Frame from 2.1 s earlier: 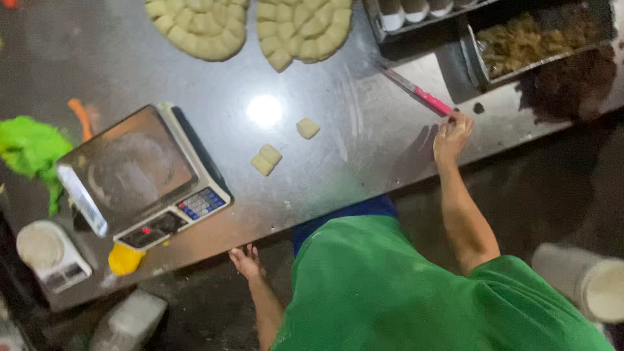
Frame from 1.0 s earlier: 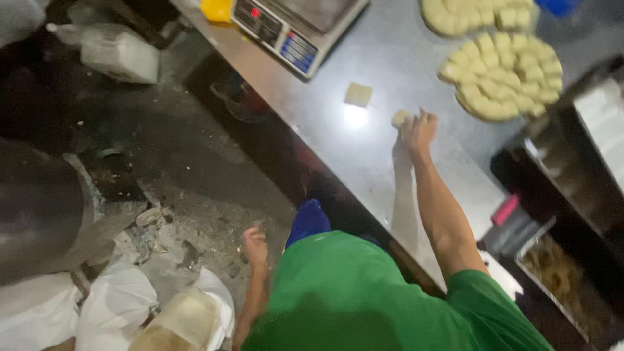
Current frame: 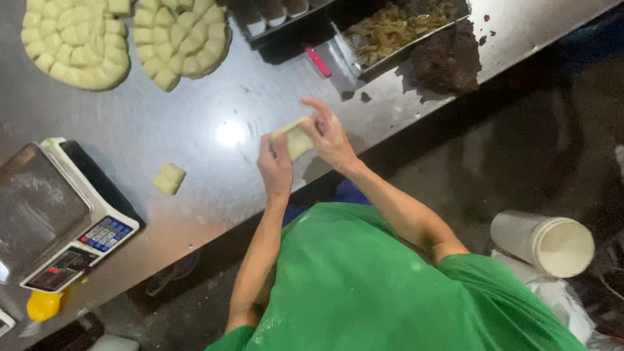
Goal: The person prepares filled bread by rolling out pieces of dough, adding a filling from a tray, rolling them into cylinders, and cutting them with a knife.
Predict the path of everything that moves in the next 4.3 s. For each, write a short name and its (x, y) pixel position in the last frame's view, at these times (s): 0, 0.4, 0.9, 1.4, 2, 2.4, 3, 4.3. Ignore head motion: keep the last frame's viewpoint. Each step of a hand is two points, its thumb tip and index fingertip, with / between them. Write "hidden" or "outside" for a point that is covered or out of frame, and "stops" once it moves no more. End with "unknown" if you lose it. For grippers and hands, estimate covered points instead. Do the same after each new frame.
small pale dough piece: (295, 139) (281, 162) (277, 190) (288, 161) (299, 132) (276, 147) (269, 145) (276, 144)
small lump of dark chocolate filling: (347, 95) (347, 95) (347, 95) (347, 95) (347, 95) (347, 95) (331, 96) hidden
left hand: (280, 136)/(280, 132) (257, 167)/(272, 152) (254, 184)/(256, 183) (219, 183)/(226, 176) (316, 160)/(302, 140) (287, 157)/(267, 143) (294, 167)/(279, 152) (294, 169)/(279, 149)
right hand: (301, 132)/(300, 114) (292, 154)/(287, 151) (276, 181)/(275, 178) (332, 84)/(331, 80) (302, 146)/(298, 129) (293, 161)/(281, 145) (335, 109)/(330, 103) (303, 163)/(288, 144)

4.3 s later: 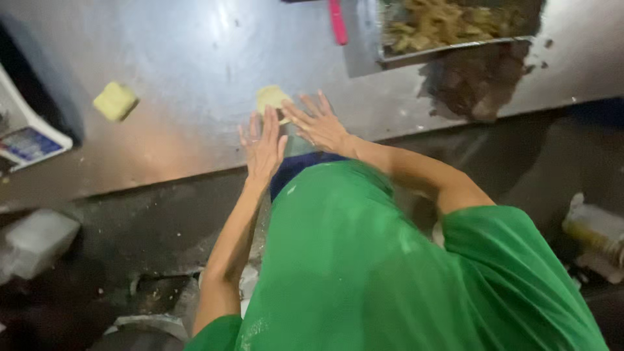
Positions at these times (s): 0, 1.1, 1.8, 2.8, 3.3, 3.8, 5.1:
small pale dough piece: (272, 102) (290, 105) (286, 107) (315, 99) (315, 99) (315, 99) (299, 104)
piece of golden-brown filling: hidden (406, 42) (295, 110) (306, 111) stops
piece of golden-brown filling: hidden hidden hidden hidden hidden (456, 15) (302, 108)
left hand: (285, 137)/(274, 111) (278, 123)/(273, 112) (287, 120)/(285, 112) (291, 153)/(289, 145) (291, 156)/(289, 149) (294, 150)/(292, 143) (293, 116)/(295, 107)
right hand: (296, 132)/(284, 108) (412, 40)/(411, 36) (293, 115)/(292, 111) outside (434, 44)/(429, 29) (455, 16)/(458, 10) (309, 106)/(308, 101)

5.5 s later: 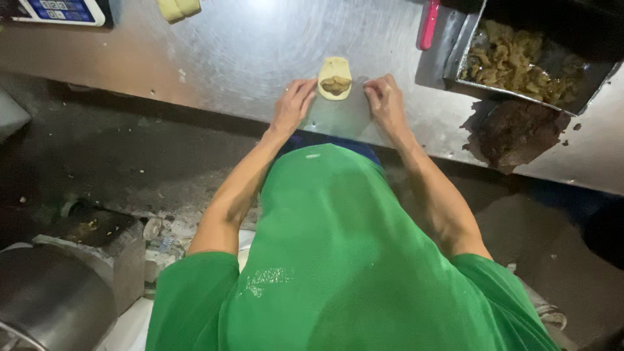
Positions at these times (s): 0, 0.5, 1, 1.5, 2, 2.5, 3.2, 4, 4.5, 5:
small pale dough piece: (334, 78) (333, 74) (334, 76) (332, 85) (332, 88) (338, 93) (328, 91) (330, 91) (331, 88) (337, 87)
left hand: (316, 95)/(317, 78) (329, 93)/(331, 80) (333, 91)/(332, 84) (328, 82)/(321, 68) (330, 84)/(329, 78) (329, 89)/(326, 78) (320, 75)/(293, 40) (329, 87)/(288, 43) (327, 94)/(289, 50) (339, 91)/(312, 42)
right hand: (365, 89)/(365, 83) (339, 104)/(339, 80) (339, 89)/(339, 84) (333, 83)/(339, 56) (330, 85)/(339, 84) (335, 88)/(349, 80) (328, 69)/(341, 59) (348, 77)/(362, 55) (339, 88)/(356, 42) (342, 89)/(356, 44)

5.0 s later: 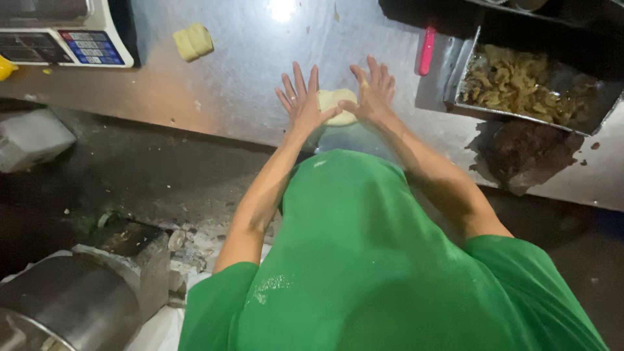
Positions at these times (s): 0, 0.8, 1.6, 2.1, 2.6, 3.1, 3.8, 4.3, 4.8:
left hand: (339, 110)/(312, 68) (342, 96)/(313, 56) (331, 114)/(324, 106) (327, 104)/(299, 66) (321, 102)/(296, 66) (326, 93)/(306, 62) (327, 112)/(320, 110) (324, 118)/(319, 106) (319, 100)/(316, 96)
right hand: (344, 108)/(354, 66) (348, 97)/(364, 75) (338, 111)/(344, 107) (337, 106)/(347, 88) (350, 93)/(359, 78) (352, 92)/(363, 78) (333, 112)/(343, 109) (332, 119)/(331, 106) (334, 96)/(342, 92)

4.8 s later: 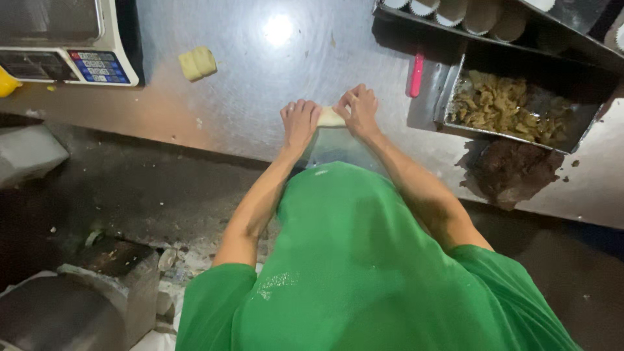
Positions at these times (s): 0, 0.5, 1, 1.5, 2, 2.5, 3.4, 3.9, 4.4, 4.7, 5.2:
knife with pink handle: (418, 69) (418, 69) (418, 69) (418, 69) (418, 69) (418, 69) (418, 69) (405, 57) (352, 102) (338, 99) (343, 98)
small pale dough piece: (331, 117) (337, 117) (339, 116) (336, 118) (341, 106) (342, 114) (339, 104) (336, 105) (335, 94) stops
left hand: (320, 113)/(318, 110) (333, 111)/(325, 108) (336, 114)/(330, 107) (333, 102)/(331, 99) (339, 114)/(337, 99) (345, 126)/(345, 119) (299, 133)/(301, 128) (333, 118)/(333, 96) (337, 110)/(331, 87) (333, 108)/(329, 89) (334, 110)/(324, 96)
right hand: (335, 111)/(342, 108) (338, 113)/(344, 110) (346, 117)/(348, 113) (361, 94)/(364, 89) (373, 101)/(375, 89) (348, 110)/(347, 105) (401, 94)/(403, 83) (402, 67)/(416, 44) (376, 123)/(374, 124) (380, 110)/(365, 134) (373, 115)/(373, 116)

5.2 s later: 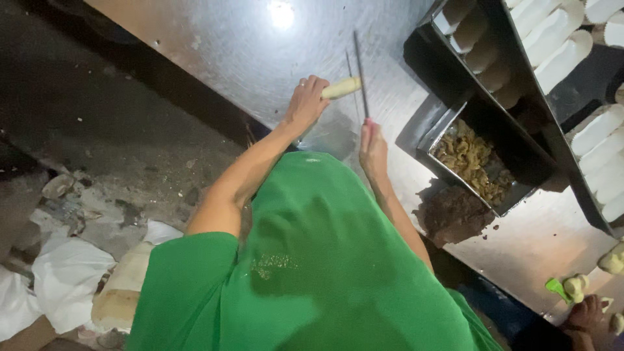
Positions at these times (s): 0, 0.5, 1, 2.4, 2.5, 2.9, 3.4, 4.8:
knife with pink handle: (364, 96) (348, 103) (340, 103) (378, 114) stops
small pale dough piece: (340, 89) (339, 86) (337, 85) (368, 143) (400, 135) (529, 67) outside hidden
left hand: (328, 103)/(327, 84) (322, 98)/(319, 82) (318, 98)/(313, 85) (311, 93)/(314, 90) (310, 93)/(312, 90) (309, 98)/(311, 95) (310, 104)/(314, 101) (152, 161)/(157, 156)
right hand: (365, 125)/(362, 126) (357, 137)/(358, 129) (353, 138)/(354, 130) (365, 152)/(366, 143) (397, 147)/(400, 134) (529, 78)/(535, 59) (503, 1)/outside (225, 41)/(224, 42)

